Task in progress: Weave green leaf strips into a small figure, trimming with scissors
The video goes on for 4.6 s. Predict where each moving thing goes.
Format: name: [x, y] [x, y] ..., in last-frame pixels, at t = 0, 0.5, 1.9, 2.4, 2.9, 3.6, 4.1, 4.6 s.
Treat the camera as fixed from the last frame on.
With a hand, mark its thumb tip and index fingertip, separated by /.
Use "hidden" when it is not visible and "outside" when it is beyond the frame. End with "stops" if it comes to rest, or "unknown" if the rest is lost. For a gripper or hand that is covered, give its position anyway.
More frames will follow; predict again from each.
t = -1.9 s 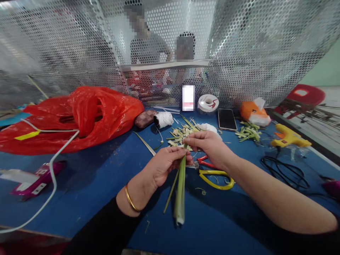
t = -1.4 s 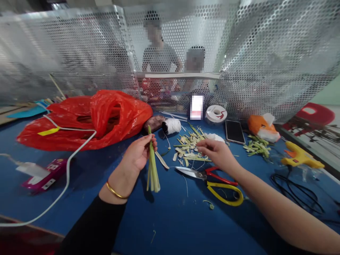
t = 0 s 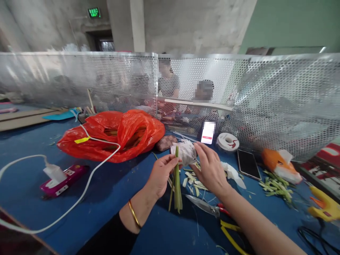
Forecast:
bunch of green leaf strips: [177, 181] [181, 181] [173, 174] [177, 178] [178, 184] [174, 183] [180, 183] [180, 184]
spool of white string: [184, 153] [188, 151] [187, 151] [194, 157] [199, 168] [190, 159] stops
left hand: [182, 158]/[181, 160] [186, 162]/[185, 165] [174, 154]/[171, 156] [181, 161]/[179, 166] [182, 166]/[180, 171] [178, 157]/[175, 158] [186, 166]/[186, 171] [186, 164]/[184, 168]
right hand: [194, 161]/[193, 146] [198, 158]/[198, 157] [243, 135]/[248, 133] [208, 154]/[208, 157] [214, 149]/[212, 152] [215, 146]/[214, 146] [200, 159]/[203, 160] [205, 156]/[205, 162]

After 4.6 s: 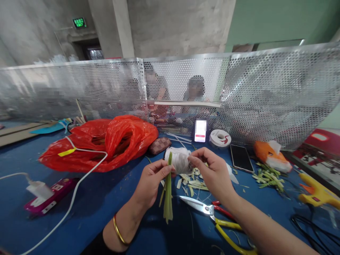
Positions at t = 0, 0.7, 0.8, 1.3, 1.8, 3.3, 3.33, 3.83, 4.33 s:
bunch of green leaf strips: [168, 188] [163, 183] [162, 183] [159, 196] [160, 195] [154, 181] [154, 181] [159, 180] [163, 186]
spool of white string: [179, 160] [170, 153] [170, 153] [182, 173] [181, 174] [163, 149] [164, 150] [166, 152] [177, 161]
left hand: [174, 167]/[173, 171] [158, 157]/[157, 155] [155, 157]/[156, 155] [170, 165]/[168, 168] [172, 170]/[169, 174] [146, 155]/[147, 151] [146, 155]/[148, 151] [151, 156]/[152, 153] [166, 160]/[165, 161]
right hand: [192, 157]/[192, 162] [198, 149]/[199, 156] [201, 147]/[203, 155] [225, 133]/[230, 139] [256, 124]/[254, 121] [237, 143]/[231, 148] [239, 141]/[233, 147] [253, 135]/[245, 137] [248, 127]/[241, 121]

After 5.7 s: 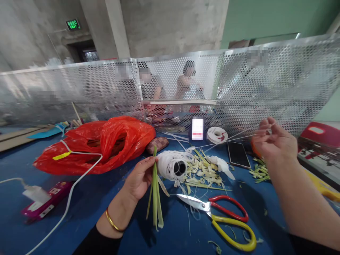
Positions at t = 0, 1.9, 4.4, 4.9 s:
bunch of green leaf strips: [156, 188] [150, 170] hidden [162, 162]
spool of white string: [172, 166] [153, 151] hidden [167, 149]
left hand: [157, 159]/[158, 159] [145, 151]/[144, 149] unknown

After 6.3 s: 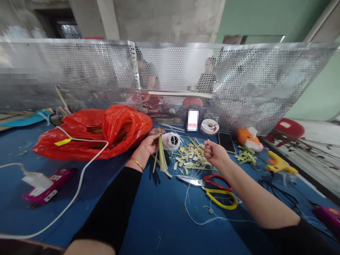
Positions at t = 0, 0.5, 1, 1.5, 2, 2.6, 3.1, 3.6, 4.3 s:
bunch of green leaf strips: [161, 152] [160, 153] [159, 149] [160, 147] [163, 153] [210, 174] [203, 175] [189, 169] [186, 166]
spool of white string: [171, 141] [169, 142] [164, 137] [162, 134] [167, 142] [169, 141] stops
left hand: [158, 132]/[161, 133] [157, 132]/[159, 133] [152, 131]/[153, 132] [153, 129]/[154, 130] [161, 132]/[162, 135] [222, 156]/[221, 161] [212, 152]/[209, 158] [197, 143]/[195, 146] [194, 143]/[191, 145]
right hand: [206, 138]/[204, 142] [221, 139]/[224, 141] [251, 135]/[259, 135] [300, 131]/[302, 131] [273, 116]/[267, 122] [263, 120]/[255, 128] [257, 120]/[253, 127] [229, 129]/[228, 136] [223, 142]/[225, 143]

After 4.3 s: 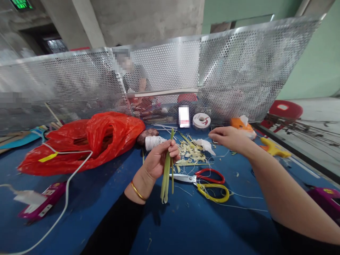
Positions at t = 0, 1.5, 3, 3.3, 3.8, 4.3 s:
bunch of green leaf strips: [167, 167] [173, 168] [122, 160] [128, 143] [187, 179] [166, 171]
left hand: [174, 142]/[172, 145] [181, 145]/[180, 149] [140, 147]/[142, 149] [143, 137]/[144, 138] [189, 149]/[189, 155] [168, 142]/[165, 151]
right hand: [208, 137]/[210, 137] [189, 140]/[190, 145] unknown

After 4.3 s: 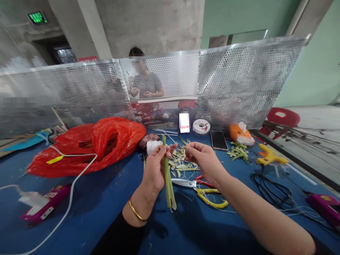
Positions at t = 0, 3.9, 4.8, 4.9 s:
bunch of green leaf strips: [167, 174] hidden [147, 176] [148, 178]
scissors with red and yellow handles: [198, 186] [198, 189] [213, 204] [207, 192]
right hand: [184, 146]/[187, 152] [203, 183]/[198, 181] [217, 202]/[216, 199] [210, 194]/[211, 193]

